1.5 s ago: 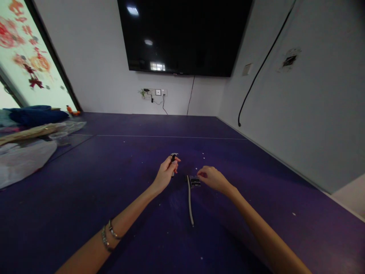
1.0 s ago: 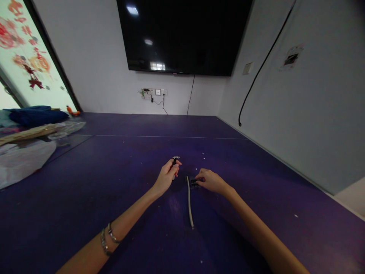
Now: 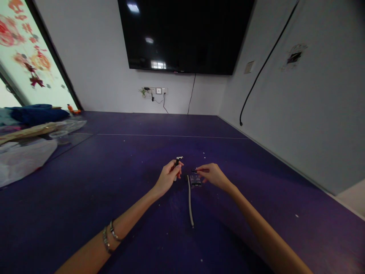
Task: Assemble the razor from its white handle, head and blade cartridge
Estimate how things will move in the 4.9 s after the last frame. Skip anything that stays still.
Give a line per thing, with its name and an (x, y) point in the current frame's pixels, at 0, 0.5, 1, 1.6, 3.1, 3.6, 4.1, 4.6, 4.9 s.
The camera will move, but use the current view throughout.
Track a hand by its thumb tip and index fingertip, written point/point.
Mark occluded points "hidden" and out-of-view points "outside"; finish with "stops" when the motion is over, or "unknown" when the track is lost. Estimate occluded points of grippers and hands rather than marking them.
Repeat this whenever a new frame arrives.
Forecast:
black and grey razor handle: (177, 167) (184, 178) (185, 183) (185, 182) (179, 174) (181, 174) (182, 177) (182, 190) (181, 190)
black and green blade cartridge: (195, 170) (194, 168) (187, 168) (186, 169) (183, 159) (178, 157) (182, 160) (180, 177) (179, 177)
left hand: (181, 165)/(183, 166) (193, 182)/(188, 179) (194, 184)/(187, 184) (194, 184)/(185, 184) (187, 169)/(186, 170) (182, 164)/(188, 166) (184, 166)/(190, 174) (175, 168)/(174, 178) (175, 169)/(174, 177)
right hand: (198, 172)/(194, 172) (198, 169)/(192, 167) (195, 170)/(187, 169) (195, 171)/(185, 170) (198, 162)/(193, 159) (183, 180)/(184, 184) (181, 184)/(186, 194) (183, 196)/(189, 204) (181, 196)/(187, 204)

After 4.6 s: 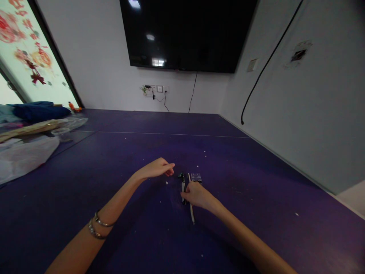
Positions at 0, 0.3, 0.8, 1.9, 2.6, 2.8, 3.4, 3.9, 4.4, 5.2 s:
black and green blade cartridge: (167, 165) (167, 165) (167, 165) (170, 162) (189, 168) (189, 168) (188, 166) (187, 170) (194, 161) (189, 170)
left hand: (176, 165)/(175, 175) (176, 166)/(175, 175) (165, 163)/(166, 164) (167, 164)/(168, 165) (184, 170)/(186, 167) (185, 171)/(186, 168) (184, 164)/(185, 169) (185, 167)/(187, 171) (187, 168)/(188, 168) (183, 171)/(186, 173)
right hand: (184, 193)/(190, 201) (182, 193)/(188, 202) (184, 186)/(191, 196) (197, 167)/(199, 172) (194, 171)/(190, 168) (194, 169)/(190, 168) (194, 168)/(191, 170) (192, 172)/(188, 171) (194, 164)/(196, 164) (197, 170)/(191, 166)

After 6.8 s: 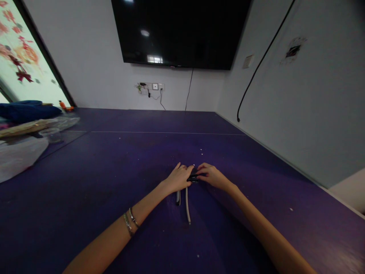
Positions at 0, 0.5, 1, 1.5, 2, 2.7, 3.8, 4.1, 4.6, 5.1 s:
black and grey razor handle: (179, 196) (179, 196) (179, 196) (176, 190) (177, 188) (197, 176) (244, 183) stops
long curved white handle: (186, 199) (186, 199) (186, 199) (186, 199) (186, 199) (186, 199) (187, 190) (200, 191) (206, 190) (255, 178)
black and green blade cartridge: hidden hidden hidden (176, 174) (177, 173) (196, 159) (236, 169) stops
left hand: (190, 182)/(195, 167) (190, 182)/(195, 168) (182, 168)/(181, 167) (182, 193)/(174, 196) (181, 194)/(176, 195) (199, 186)/(192, 185) (187, 189)/(183, 194) (198, 190)/(194, 193) (208, 192)/(202, 191) (192, 181)/(191, 174)
right hand: (198, 177)/(194, 176) (198, 177)/(194, 176) (201, 170)/(199, 171) (198, 171)/(195, 173) (195, 170)/(194, 169) (197, 171)/(198, 168) (242, 176)/(241, 177) (214, 175)/(211, 172) (203, 180)/(204, 177) (251, 171)/(248, 173)

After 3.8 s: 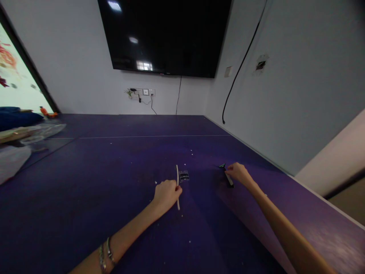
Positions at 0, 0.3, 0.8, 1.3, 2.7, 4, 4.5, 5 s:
long curved white handle: (178, 186) (189, 186) (194, 184) (237, 172) (237, 178) (236, 175) stops
clear plastic cartridge case: (184, 176) (184, 176) (184, 176) (183, 175) (184, 176) hidden (242, 174) (242, 174)
left hand: (178, 187)/(175, 192) (188, 186)/(185, 190) (197, 187)/(192, 187) (182, 179)/(182, 173) (182, 180)/(183, 170) (183, 181)/(184, 173) (181, 181)/(183, 175) (180, 182)/(184, 176)
right hand: (227, 172)/(226, 173) (201, 172)/(200, 170) (192, 177)/(193, 174) (234, 166)/(232, 168) (236, 170)/(236, 172) unknown

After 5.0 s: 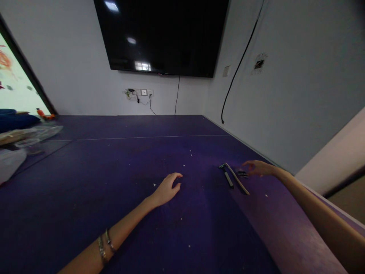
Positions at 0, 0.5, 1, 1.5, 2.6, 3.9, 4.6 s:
black and grey razor handle: (228, 177) (227, 177) (227, 176) (227, 176) (227, 178) (227, 176) (204, 168)
black and green blade cartridge: (221, 167) (221, 167) (221, 167) (222, 166) (220, 167) (220, 167) (198, 157)
left hand: (179, 184)/(183, 178) (179, 185)/(184, 180) (178, 185)/(184, 180) (171, 183)/(177, 179) (145, 179)/(147, 173) (145, 179)/(147, 173) (161, 172)/(164, 174)
right hand: (248, 174)/(242, 167) (228, 179)/(231, 181) (230, 181)/(230, 181) (226, 174)/(227, 175) (198, 184)/(196, 177) (229, 180)/(228, 180) (207, 173)/(205, 172)

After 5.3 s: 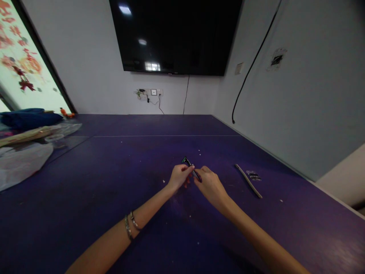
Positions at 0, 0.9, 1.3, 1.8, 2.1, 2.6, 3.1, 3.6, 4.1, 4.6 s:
black and grey razor handle: (194, 171) (174, 182) (174, 181) stops
long curved white handle: (249, 181) (249, 181) (243, 179) (239, 178) (205, 180) (184, 181) stops
clear plastic cartridge case: (254, 176) (254, 176) (254, 176) (254, 176) (254, 176) (254, 176) (254, 176) (254, 175) (254, 174) (206, 173)
black and green blade cartridge: (185, 160) (174, 168) stops
left hand: (194, 166)/(192, 175) (177, 176)/(173, 181) (176, 180)/(171, 185) (178, 182)/(172, 186) (178, 181)/(173, 184) (178, 181)/(173, 184) (176, 174)/(171, 180) (154, 163)/(153, 169) (155, 165)/(154, 171) (156, 167)/(155, 173)
right hand: (196, 176)/(193, 176) (243, 178)/(241, 180) unknown

